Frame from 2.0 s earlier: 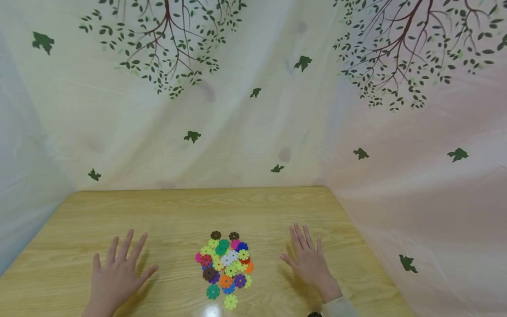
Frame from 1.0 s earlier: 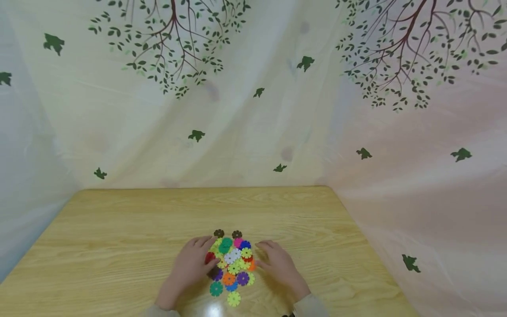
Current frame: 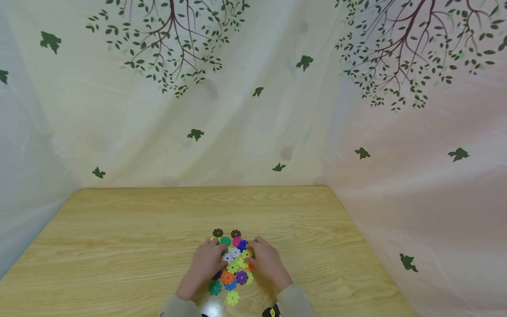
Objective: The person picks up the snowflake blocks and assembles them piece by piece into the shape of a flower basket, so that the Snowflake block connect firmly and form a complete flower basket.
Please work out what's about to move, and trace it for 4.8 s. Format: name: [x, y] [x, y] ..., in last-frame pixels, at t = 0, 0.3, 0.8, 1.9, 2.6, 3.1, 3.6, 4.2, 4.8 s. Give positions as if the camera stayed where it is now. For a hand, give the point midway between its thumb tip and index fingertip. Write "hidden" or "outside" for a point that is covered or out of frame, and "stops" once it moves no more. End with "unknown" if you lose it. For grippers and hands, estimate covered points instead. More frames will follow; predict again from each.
white snowflake block: [227, 257] [225, 260] [219, 265] [223, 260] [225, 262] [227, 265] [226, 264] [221, 258] [223, 258]
yellow snowflake block: [246, 254] [249, 255] [252, 255] [235, 258] [234, 262] [236, 265] [234, 264] [231, 257] [232, 256]
left hand: [229, 259] [226, 261] [219, 265] [225, 260] [226, 264] [229, 267] [227, 265] [222, 259] [224, 259]
right hand: [246, 255] [248, 256] [251, 255] [237, 255] [236, 260] [238, 262] [237, 260] [244, 273] [245, 268]

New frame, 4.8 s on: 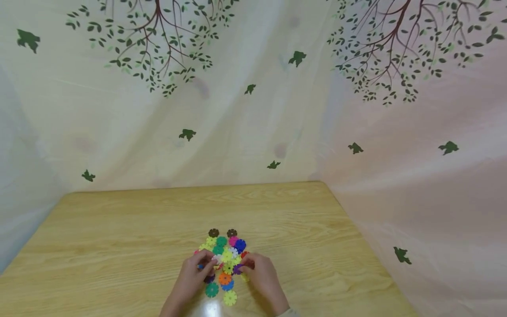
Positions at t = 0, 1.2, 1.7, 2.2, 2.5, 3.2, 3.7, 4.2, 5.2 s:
yellow snowflake block: [227, 256] [227, 259] [225, 263] [222, 263] [221, 264] [220, 262] [216, 261] [214, 262] [222, 263]
purple snowflake block: [238, 269] [237, 258] [234, 259] [232, 259] [230, 261] [230, 259] [224, 260] [226, 263] [229, 269]
yellow snowflake block: [246, 276] [246, 276] [246, 276] [246, 276] [246, 276] [246, 276] [248, 275] [247, 276] [239, 261]
right hand: [241, 268] [240, 256] [237, 257] [234, 258] [233, 259] [240, 260] [247, 276] [247, 278] [242, 259]

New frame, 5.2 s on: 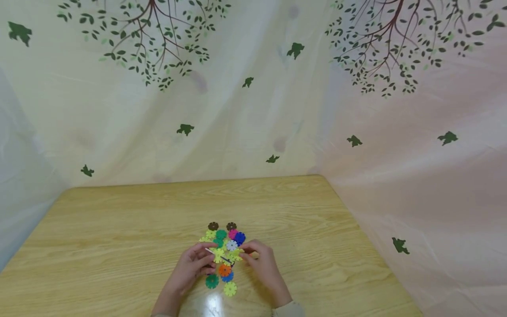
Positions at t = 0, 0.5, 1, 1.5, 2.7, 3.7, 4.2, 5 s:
purple snowflake block: [227, 261] [230, 265] [230, 266] [231, 266] [229, 264] [216, 262] [217, 263] [217, 268]
yellow snowflake block: [236, 253] [232, 255] [232, 255] [232, 256] [231, 255] [224, 256] [223, 257] [224, 263]
right hand: [239, 251] [235, 256] [235, 257] [235, 258] [232, 258] [229, 262] [232, 257] [230, 254]

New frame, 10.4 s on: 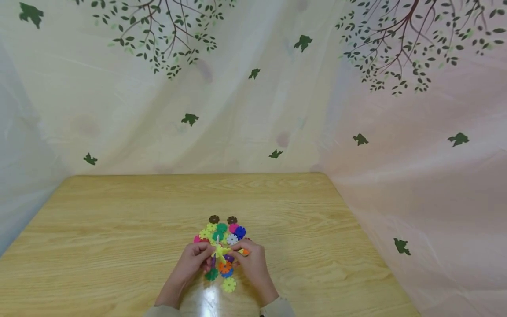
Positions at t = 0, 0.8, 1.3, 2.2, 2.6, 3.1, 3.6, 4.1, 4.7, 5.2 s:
white snowflake block: [218, 240] [219, 238] [220, 236] [223, 242] [223, 241] [222, 246] [223, 248] [233, 237] hidden hidden
yellow snowflake block: [219, 251] [220, 249] [220, 246] [222, 253] [223, 252] [222, 256] [222, 257] [228, 243] [225, 240] [220, 236]
purple snowflake block: hidden hidden hidden hidden hidden hidden hidden [217, 248] [214, 240] [209, 237]
yellow snowflake block: [223, 259] [224, 257] [222, 254] [223, 263] [221, 261] [220, 267] [219, 268] [223, 252] [217, 244] [211, 241]
yellow snowflake block: [227, 250] [227, 249] [226, 248] [228, 256] [227, 256] [227, 262] [226, 263] [231, 250] [224, 250] [217, 247]
yellow snowflake block: hidden hidden [236, 247] [232, 245] [230, 248] [228, 253] [227, 255] [234, 244] [231, 247] [225, 245]
left hand: [216, 255] [217, 251] [217, 249] [221, 252] [220, 252] [219, 254] [219, 256] [220, 243] [221, 243] [217, 240]
right hand: [228, 251] [228, 247] [239, 246] [234, 243] [231, 246] [229, 252] [228, 253] [235, 244] [231, 250] [244, 246]

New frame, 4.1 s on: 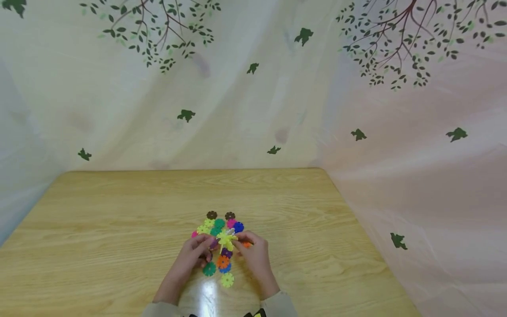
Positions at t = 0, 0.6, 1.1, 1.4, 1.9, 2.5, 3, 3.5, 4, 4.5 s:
white snowflake block: [231, 232] hidden hidden hidden [229, 244] [227, 254] [226, 254] [226, 256] stops
yellow snowflake block: [225, 239] [222, 236] [217, 232] [219, 237] [220, 241] [220, 245] stops
purple snowflake block: [215, 244] [211, 236] [206, 233] [208, 235] [210, 236] [213, 237] stops
yellow snowflake block: [220, 248] [214, 240] [208, 237] [211, 241] [212, 244] stops
yellow snowflake block: [228, 246] [221, 246] [215, 243] [216, 247] [216, 250] [212, 252] stops
yellow snowflake block: [231, 240] [228, 243] [223, 241] [224, 245] [223, 251] [219, 256] stops
red snowflake block: hidden hidden [244, 240] [244, 239] [244, 240] [233, 244] [231, 244] [230, 247] stops
right hand: [233, 240] [228, 246] [242, 241] [245, 240] [245, 240] [234, 246] [234, 245] [230, 246] [230, 245] [244, 244]

